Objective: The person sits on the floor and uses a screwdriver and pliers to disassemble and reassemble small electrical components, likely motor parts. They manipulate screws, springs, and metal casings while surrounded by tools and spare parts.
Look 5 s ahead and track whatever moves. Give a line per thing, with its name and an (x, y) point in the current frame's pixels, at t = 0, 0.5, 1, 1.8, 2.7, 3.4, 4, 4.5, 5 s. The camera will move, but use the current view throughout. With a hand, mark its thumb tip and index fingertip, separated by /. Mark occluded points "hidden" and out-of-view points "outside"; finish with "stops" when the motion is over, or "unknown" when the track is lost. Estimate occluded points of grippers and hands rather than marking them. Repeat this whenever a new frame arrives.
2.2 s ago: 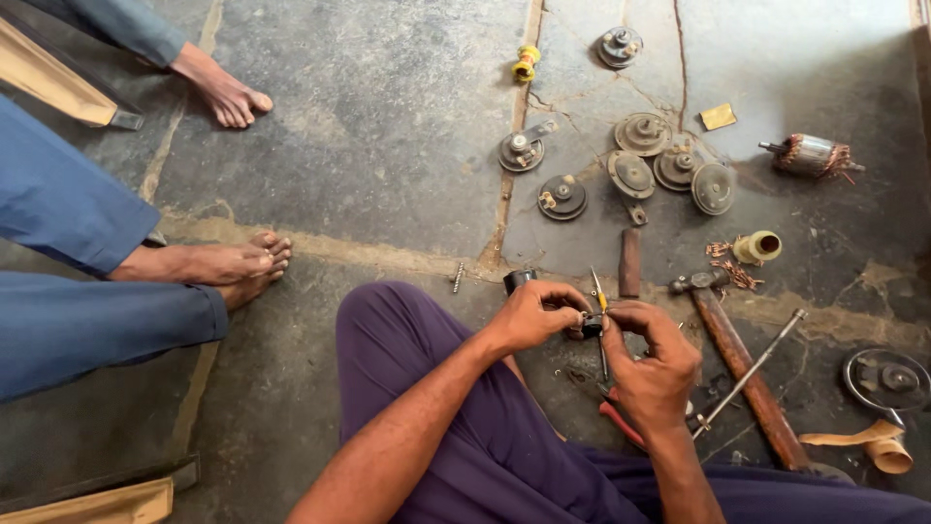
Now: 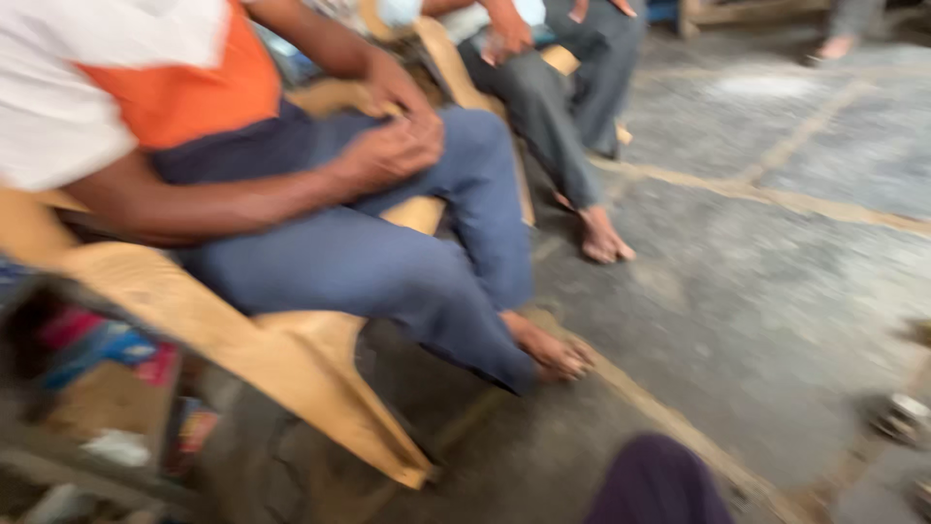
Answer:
copper contact plate with threaded bolt: hidden outside outside outside (842, 493) outside outside outside outside
left hand: (805, 523)/(821, 519) outside outside outside (837, 482)/(853, 484) outside outside outside outside
right hand: (790, 492)/(814, 478) outside outside outside outside outside outside outside outside

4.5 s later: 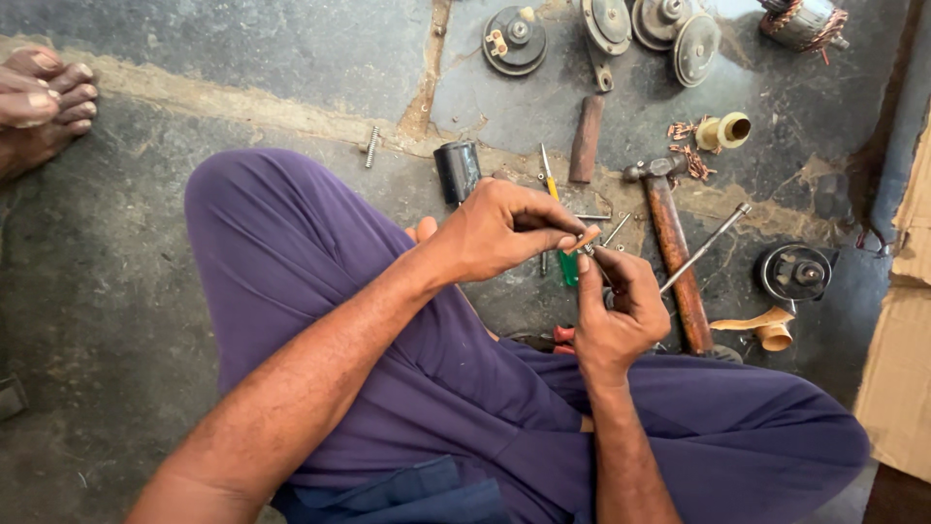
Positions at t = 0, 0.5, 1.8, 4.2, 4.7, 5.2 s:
left hand: (569, 243)/(586, 227) (567, 246)/(582, 226) (577, 263)/(596, 226) unknown
right hand: (586, 258)/(600, 249) (591, 255)/(608, 245) (595, 263)/(618, 241) unknown

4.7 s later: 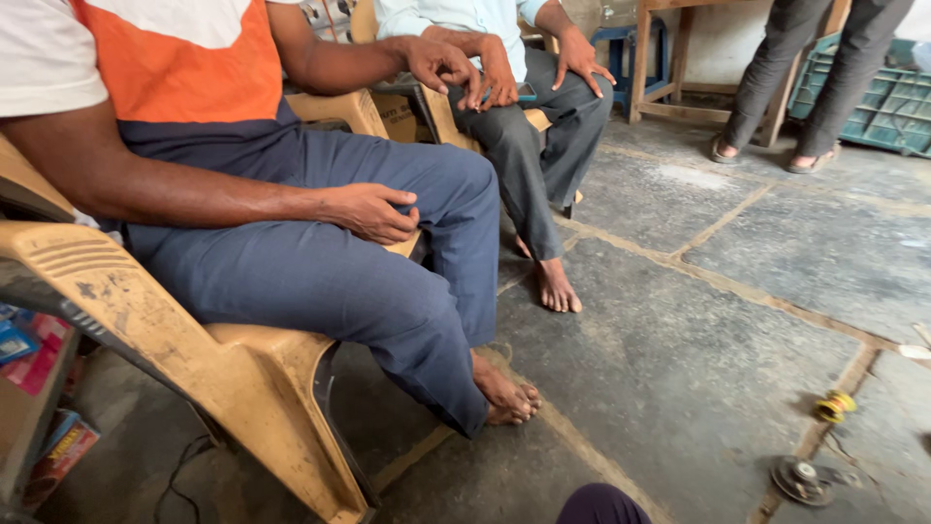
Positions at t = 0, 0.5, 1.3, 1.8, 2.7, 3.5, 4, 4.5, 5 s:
copper contact plate with threaded bolt: hidden hidden outside outside outside (796, 505) (809, 490) (799, 485) (802, 485)

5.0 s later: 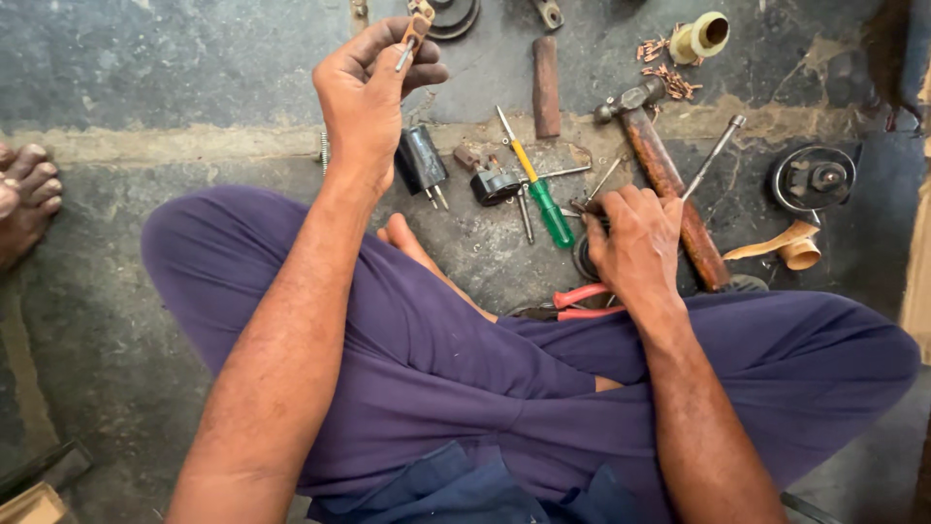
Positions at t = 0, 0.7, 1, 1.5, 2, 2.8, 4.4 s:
copper contact plate with threaded bolt: (413, 35) (414, 39) (410, 41) (405, 39) (406, 41) (415, 38) (398, 11)
long bolt with dark contact head: (599, 186) (689, 221) (608, 166) stops
left hand: (401, 44)/(421, 26) (404, 46)/(421, 30) (399, 48)/(417, 32) (395, 43)/(414, 30) (396, 46)/(415, 32) (403, 46)/(422, 33) (389, 19)/(407, 4)
right hand: (587, 220)/(596, 208) (633, 251)/(671, 254) (661, 246)/(694, 177) (662, 254)/(681, 202) (664, 277)/(685, 207) (590, 216)/(564, 187) (512, 285)/(512, 260)

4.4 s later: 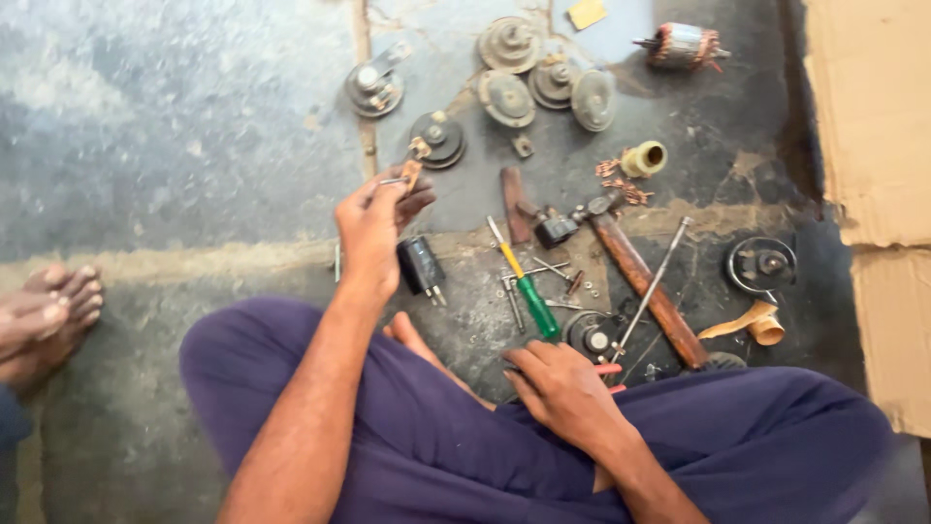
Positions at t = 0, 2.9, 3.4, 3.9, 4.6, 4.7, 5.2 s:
copper contact plate with threaded bolt: (406, 178) hidden (571, 266) (571, 265) (509, 214) stops
small metal spring: hidden (665, 398) (600, 309) (597, 304) hidden hidden hidden
right hand: (511, 380)/(510, 358) (674, 400)/(657, 395) (603, 313)/(612, 307) (597, 307)/(606, 298) (545, 289)/(541, 272) (540, 282)/(538, 267) (531, 286)/(536, 260)

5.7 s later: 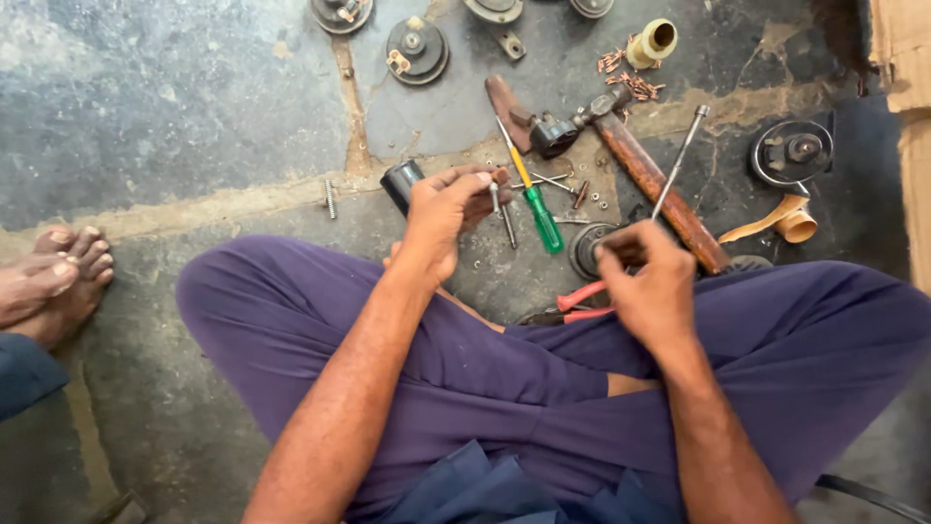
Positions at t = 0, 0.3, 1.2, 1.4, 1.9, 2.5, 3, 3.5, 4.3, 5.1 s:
copper contact plate with threaded bolt: (498, 182) (492, 176) (508, 189) (511, 195) (523, 199) (533, 189) (501, 170) (536, 204) (538, 208) (532, 224)
left hand: (482, 177)/(493, 171) (475, 173)/(481, 162) (501, 182)/(501, 169) (505, 186)/(508, 176) (517, 186)/(523, 182) (513, 186)/(527, 175) (480, 170)/(499, 169) (519, 195)/(532, 200) (525, 206)/(540, 209) (526, 223)/(540, 214)
right hand: (598, 247)/(610, 241) (603, 217)/(604, 203) (548, 239)/(548, 219) (539, 237)/(541, 216) (539, 226)/(542, 207) (531, 204)/(541, 161) (514, 252)/(513, 220) (548, 207)/(547, 183) (545, 208)/(540, 197) (539, 224)/(534, 210)

